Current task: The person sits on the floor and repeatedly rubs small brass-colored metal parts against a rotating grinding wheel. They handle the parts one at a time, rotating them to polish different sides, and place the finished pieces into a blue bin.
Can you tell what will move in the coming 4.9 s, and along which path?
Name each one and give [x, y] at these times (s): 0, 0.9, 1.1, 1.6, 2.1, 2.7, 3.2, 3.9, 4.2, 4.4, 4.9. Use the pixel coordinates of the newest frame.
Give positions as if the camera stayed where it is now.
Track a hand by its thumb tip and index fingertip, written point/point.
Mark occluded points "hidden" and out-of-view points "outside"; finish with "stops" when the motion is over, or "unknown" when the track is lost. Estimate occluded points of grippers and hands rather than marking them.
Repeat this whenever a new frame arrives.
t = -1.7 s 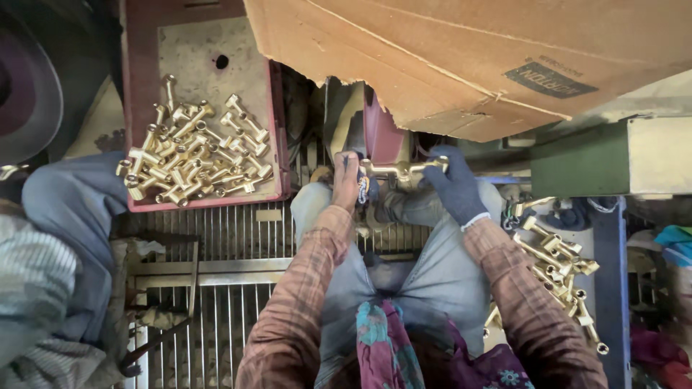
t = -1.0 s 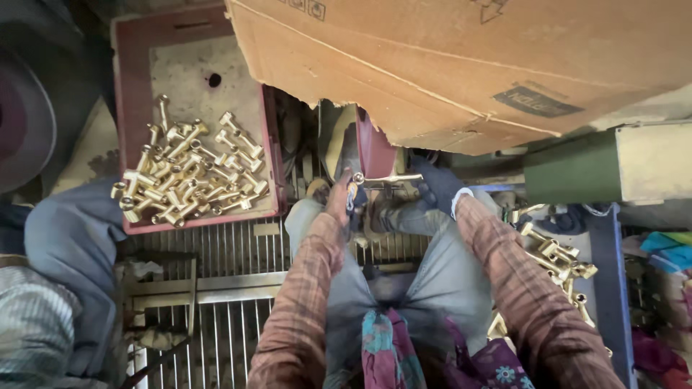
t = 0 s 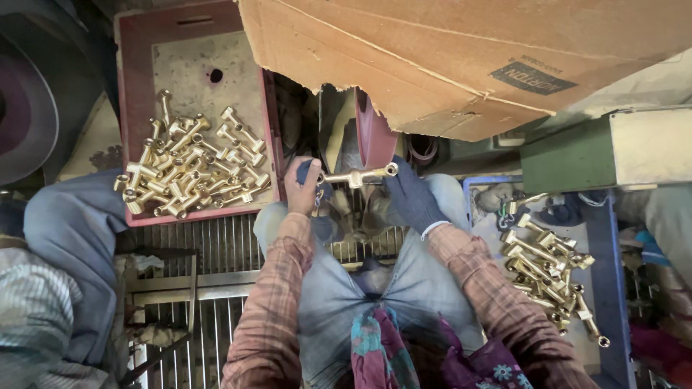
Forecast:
brass T-shaped pipe fitting: [356, 176] [352, 175] [352, 174] [353, 172] [347, 177] [358, 176] [350, 167] [395, 235] [393, 218] [388, 210] [390, 172]
left hand: [317, 162]/[316, 165] [314, 154]/[317, 167] [314, 156]/[318, 164] [316, 169]/[318, 169] [315, 171]/[317, 180] [324, 171]/[317, 161] [318, 163]/[320, 162] [325, 218]/[328, 214] [319, 190]/[331, 188] [341, 180]/[349, 179] [341, 164]/[346, 168]
right hand: [389, 178]/[393, 158] [388, 172]/[383, 162] [387, 168]/[382, 161] [393, 162]/[385, 163] [391, 166]/[382, 176] [404, 178]/[399, 158] [390, 158]/[383, 169] [385, 234]/[376, 223] [402, 251]/[401, 239] [411, 224]/[415, 202] [414, 171]/[417, 156]

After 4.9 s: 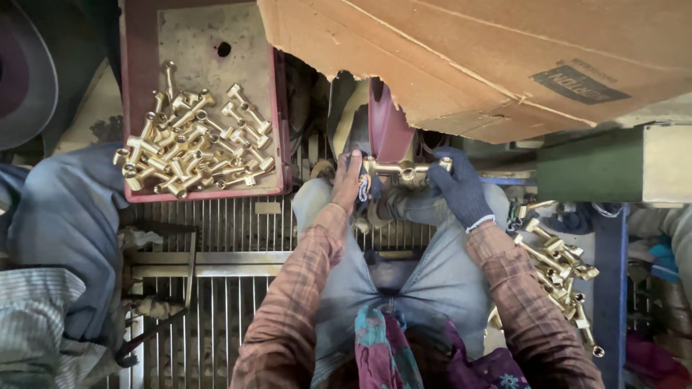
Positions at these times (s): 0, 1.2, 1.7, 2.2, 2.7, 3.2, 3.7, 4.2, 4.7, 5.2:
brass T-shaped pipe fitting: [407, 169] [412, 175] [407, 162] [402, 162] [383, 185] [368, 166] [365, 160] [371, 178] [367, 162] [378, 177]
left hand: [356, 156]/[360, 160] [356, 167]/[360, 164] [357, 149]/[362, 147] [357, 150]/[369, 164] [349, 185]/[338, 166] [335, 149]/[333, 149] [336, 147]/[335, 157] [331, 168]/[332, 161] [336, 149]/[336, 145] [342, 169]/[345, 173]
right hand: [433, 170]/[437, 154] [438, 180]/[442, 166] [430, 163]/[432, 153] [428, 141]/[428, 164] [427, 189]/[420, 167] [408, 167]/[404, 155] [409, 154]/[399, 164] [417, 185]/[416, 165] [410, 164]/[404, 156] [406, 180]/[413, 166]

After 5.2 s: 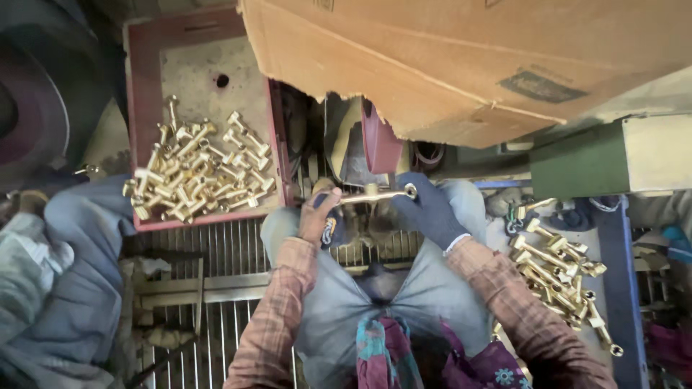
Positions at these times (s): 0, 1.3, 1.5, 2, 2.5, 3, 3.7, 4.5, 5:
brass T-shaped pipe fitting: [372, 196] [392, 180] [393, 178] [402, 188] [391, 177] [392, 198] [359, 184] [360, 194] [361, 182]
left hand: [337, 191]/[340, 194] [352, 175]/[357, 178] [355, 176]/[362, 178] [348, 185]/[351, 184] [350, 172]/[355, 171] [352, 206]/[345, 191] [326, 173]/[324, 174] [321, 186]/[329, 186] [324, 170]/[324, 166]
right hand: [398, 197]/[403, 182] [418, 168]/[418, 174] [419, 166]/[424, 180] [430, 192]/[434, 175] [417, 170]/[420, 182] [424, 209]/[421, 200] [393, 181]/[387, 173] [402, 183]/[397, 189] [395, 181]/[391, 168]

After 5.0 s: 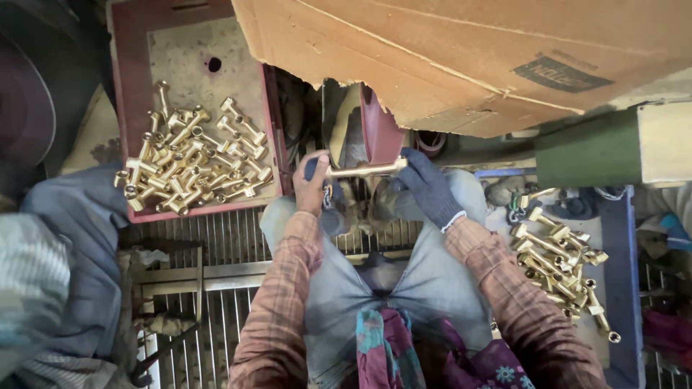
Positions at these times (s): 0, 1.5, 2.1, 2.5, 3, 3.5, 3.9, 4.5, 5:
brass T-shaped pipe fitting: hidden hidden [577, 224] [415, 197] [403, 171] [400, 167] [398, 167] [400, 172] [409, 180]
left hand: [325, 158]/[326, 154] [567, 379]/[570, 334] [410, 195]/[413, 194] [362, 181]/[369, 181] [352, 159]/[355, 160] [350, 157]/[344, 156] [354, 160]/[353, 157] [363, 168]/[370, 173] [354, 170]/[358, 170]
right hand: [401, 170]/[397, 156] [496, 277]/[488, 262] [605, 242]/[601, 235] [445, 204]/[448, 188] [429, 174]/[434, 156] [425, 164]/[429, 153] [426, 157]/[424, 161] [429, 163]/[418, 165] [437, 181]/[444, 162]

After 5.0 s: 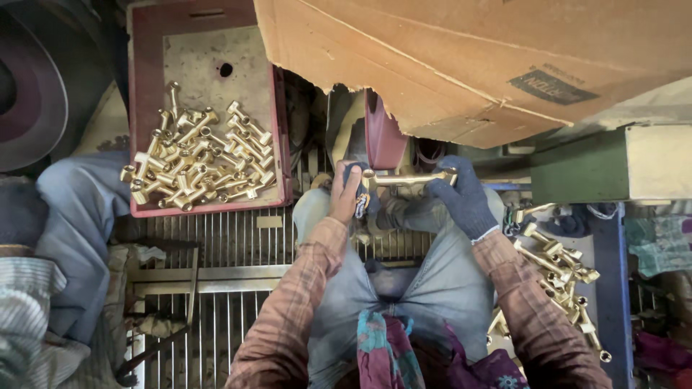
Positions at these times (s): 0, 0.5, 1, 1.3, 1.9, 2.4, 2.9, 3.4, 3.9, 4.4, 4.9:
brass T-shaped pipe fitting: [409, 179] [400, 169] [402, 176] [383, 189] [367, 171] [365, 171] [365, 171] [365, 167] [365, 186] [365, 168] [365, 165]
left hand: [356, 168]/[360, 168] [356, 159]/[362, 162] [363, 170]/[366, 173] [338, 180]/[337, 172] [324, 155]/[325, 156] [322, 154]/[327, 158] [325, 166]/[328, 162] [323, 160]/[327, 166] [322, 180]/[320, 175] [327, 153]/[328, 152] [330, 157]/[333, 160]
right hand: [435, 182]/[443, 164] [425, 163]/[426, 170] [437, 167]/[429, 169] [428, 194]/[423, 174] [401, 173]/[406, 155] [404, 171]/[405, 158] [402, 165]/[396, 158] [407, 157]/[399, 161] [409, 190]/[406, 173] [402, 170]/[399, 156] [402, 153]/[395, 165]

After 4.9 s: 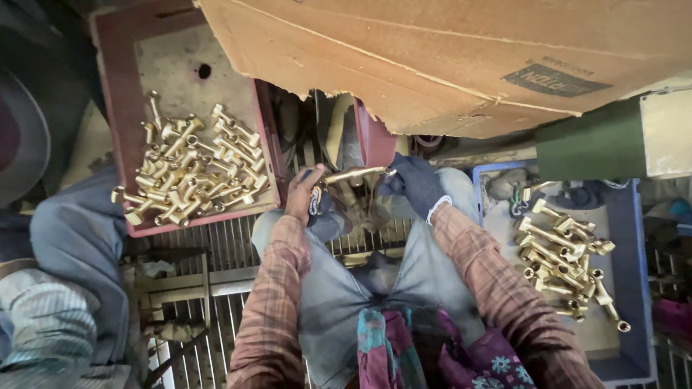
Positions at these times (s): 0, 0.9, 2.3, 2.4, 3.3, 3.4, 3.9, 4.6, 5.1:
brass T-shaped pipe fitting: [356, 173] [394, 180] [393, 173] [394, 175] [391, 170] [389, 167] [394, 195] [356, 182] [355, 178]
left hand: [319, 168]/[322, 170] [340, 167]/[344, 167] [351, 171]/[355, 170] [351, 178]/[355, 177] [343, 163]/[349, 164] [344, 161]/[352, 165] [351, 202]/[343, 187] [315, 168]/[315, 170] [313, 161]/[317, 169]
right hand: [392, 159]/[386, 172] [420, 182]/[423, 162] [416, 162]/[409, 168] [420, 165]/[422, 175] [414, 162]/[416, 166] [413, 159]/[419, 173] [439, 191]/[423, 181] [394, 179]/[395, 159] [393, 173]/[387, 162]

